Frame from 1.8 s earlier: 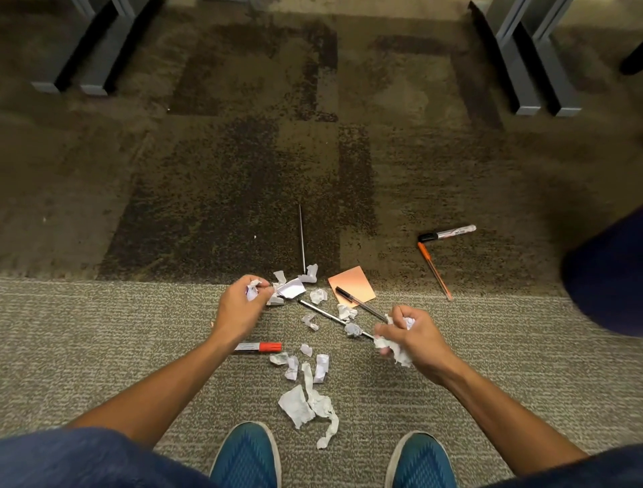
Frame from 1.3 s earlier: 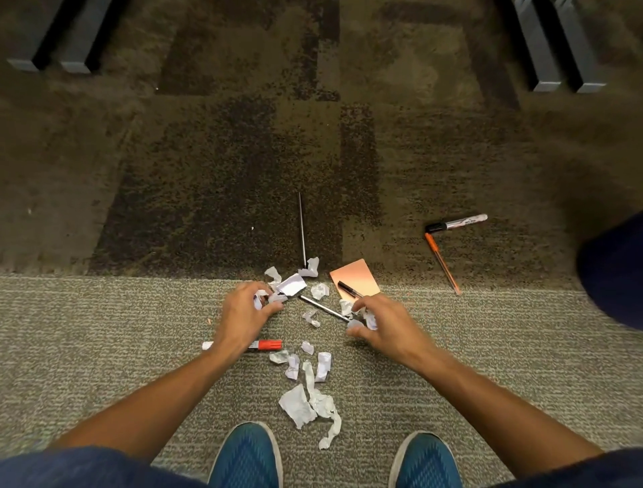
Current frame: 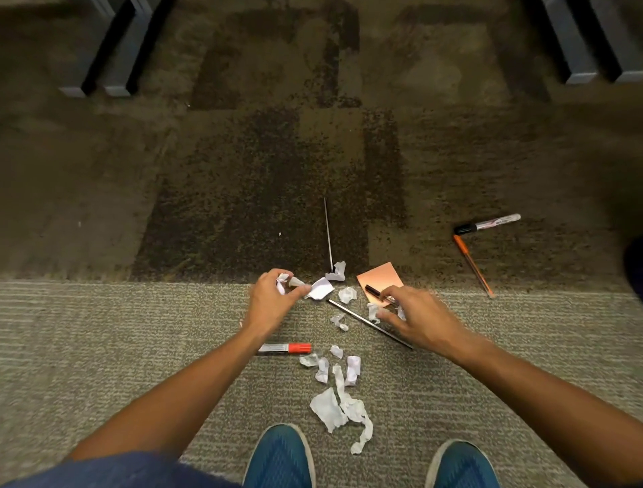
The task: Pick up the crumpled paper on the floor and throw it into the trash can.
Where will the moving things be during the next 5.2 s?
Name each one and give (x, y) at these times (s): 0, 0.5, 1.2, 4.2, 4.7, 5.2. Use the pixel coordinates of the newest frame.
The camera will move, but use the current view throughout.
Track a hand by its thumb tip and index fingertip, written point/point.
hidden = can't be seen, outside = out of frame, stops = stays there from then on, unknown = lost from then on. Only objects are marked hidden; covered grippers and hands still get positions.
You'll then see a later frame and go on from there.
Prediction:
small wad of crumpled paper: (282, 283) (296, 290) (279, 333) hidden hidden hidden
large wad of crumpled paper: (401, 314) (398, 313) (390, 342) hidden hidden hidden
folded white paper scrap: (320, 289) (317, 292) (288, 334) hidden hidden hidden
crumpled paper scrap: (374, 312) (386, 305) hidden hidden hidden hidden
left hand: (310, 285)/(292, 273) (309, 290)/(306, 290) (287, 335)/(299, 337) outside (416, 110)/(427, 148) (331, 246)/(331, 238)
right hand: (375, 312)/(379, 297) (384, 310)/(386, 309) (367, 344)/(365, 344) outside (640, 136)/(611, 131) (378, 253)/(373, 249)

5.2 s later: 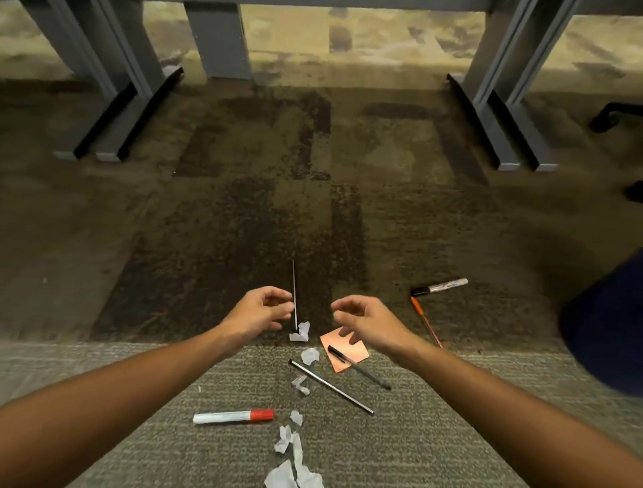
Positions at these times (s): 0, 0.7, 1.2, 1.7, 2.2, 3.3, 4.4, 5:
crumpled paper ball: (310, 355) (308, 358) (318, 370) (320, 450) hidden hidden hidden hidden
wide crumpled paper piece: (280, 476) (280, 476) (280, 476) (280, 476) (283, 477) (254, 441) hidden (281, 365)
long crumpled paper strip: (306, 475) (306, 475) (306, 475) (306, 475) (298, 479) (335, 374) hidden (385, 371)
left hand: (292, 307)/(293, 300) (295, 337)/(300, 338) (278, 337)/(291, 345) (280, 477)/(274, 466) (289, 486)/(287, 460) (280, 432)/(271, 442) (301, 427)/(294, 428) (304, 362)/(303, 377)
right hand: (335, 315)/(330, 311) (312, 361)/(302, 350) (319, 362)/(310, 365) (306, 471)/(309, 448) (306, 482)/(308, 468) (328, 390)/(323, 383) (304, 388)/(312, 396) (374, 354)/(358, 358)

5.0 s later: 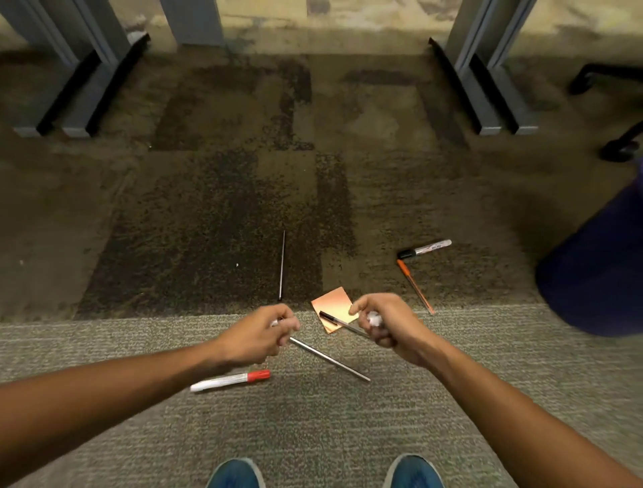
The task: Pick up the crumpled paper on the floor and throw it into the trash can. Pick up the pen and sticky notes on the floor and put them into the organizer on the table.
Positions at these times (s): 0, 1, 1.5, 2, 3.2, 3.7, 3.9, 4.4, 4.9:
silver and black pencil: (282, 266) (282, 266) (282, 266) (282, 266) (282, 266) (282, 266) (282, 266) (282, 265) (273, 247)
silver and black pencil: (330, 359) (330, 359) (330, 359) (330, 359) (330, 359) (330, 359) (330, 359) (321, 354) (322, 325)
wide crumpled paper piece: (275, 324) outside outside hidden hidden hidden hidden hidden hidden
long crumpled paper strip: (375, 319) outside outside hidden hidden hidden hidden hidden hidden
left hand: (297, 320)/(297, 334) outside outside outside (256, 311)/(256, 301) (270, 339)/(261, 337) (278, 298)/(267, 298) (290, 260)/(276, 256) (265, 267)/(267, 262)
right hand: (364, 310)/(349, 314) outside outside outside (358, 247)/(359, 245) (332, 333)/(333, 336) (323, 362)/(333, 354) (316, 361)/(329, 339) (340, 333)/(328, 326)

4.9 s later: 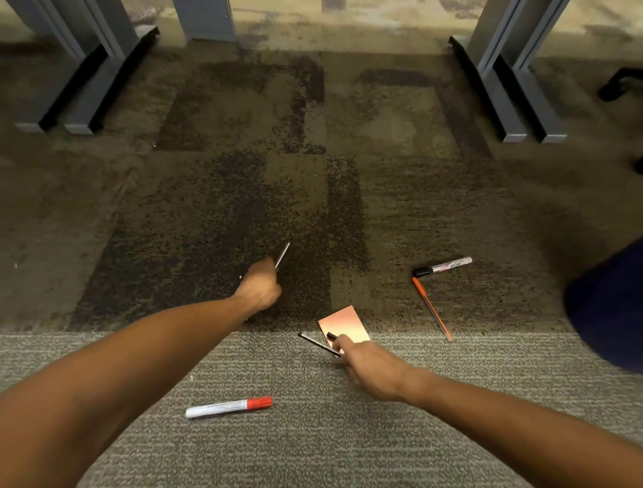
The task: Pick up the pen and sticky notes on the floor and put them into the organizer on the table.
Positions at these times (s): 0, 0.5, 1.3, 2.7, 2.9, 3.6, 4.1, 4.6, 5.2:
white marker with red cap: (229, 408) (229, 408) (237, 411) (344, 214) (340, 128) hidden hidden hidden hidden
white marker with black cap: (442, 267) (442, 267) (447, 266) (391, 243) (409, 200) hidden hidden hidden hidden
silver and black pencil: (279, 260) (259, 337) (235, 396) (335, 212) (326, 155) hidden hidden hidden hidden
silver and black pencil: (330, 349) (368, 300) (427, 258) (383, 203) (403, 157) hidden hidden hidden hidden
left hand: (270, 282)/(272, 275) (253, 362)/(243, 353) (234, 418)/(229, 405) (348, 195)/(356, 216) (338, 129)/(357, 142) unknown
right hand: (349, 360)/(337, 350) (370, 302)/(382, 321) (423, 275)/(433, 274) (384, 217)/(370, 222) (408, 177)/(386, 184) unknown

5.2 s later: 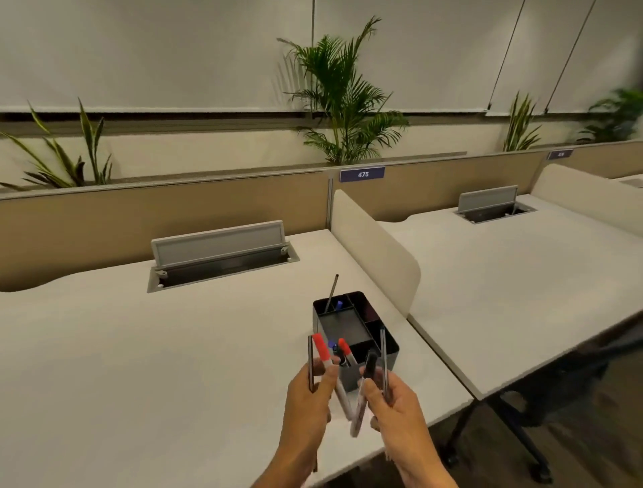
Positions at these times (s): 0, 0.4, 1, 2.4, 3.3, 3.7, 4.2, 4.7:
white marker with red cap: (333, 374) (349, 329) (345, 345) hidden hidden hidden hidden (345, 350)
white marker with black cap: (364, 392) (367, 325) (357, 342) hidden hidden hidden hidden hidden
silver and black pencil: (310, 377) (326, 316) (336, 335) (320, 280) hidden hidden hidden hidden
silver and black pencil: (385, 377) (386, 315) (366, 333) (339, 279) hidden hidden hidden hidden
left hand: (334, 357)/(336, 355) (353, 323)/(346, 313) (355, 348)/(351, 341) (323, 277)/(323, 270) (297, 255)/(297, 251) (285, 275)/(280, 271) (277, 350)/(269, 342) outside
right hand: (363, 375)/(358, 368) (365, 321)/(368, 315) (353, 351)/(353, 343) (329, 284)/(334, 289) (314, 269)/(331, 244) (295, 285)/(305, 260) (314, 382)/(315, 342) outside

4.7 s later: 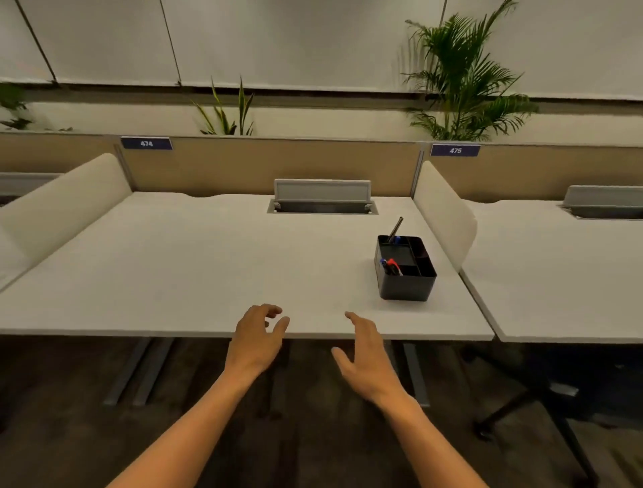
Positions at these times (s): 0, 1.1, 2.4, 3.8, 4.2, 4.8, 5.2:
left hand: (285, 317)/(280, 308) (191, 487)/(191, 473) outside outside outside outside outside
right hand: (331, 347)/(344, 312) outside/(261, 487) outside outside outside outside outside

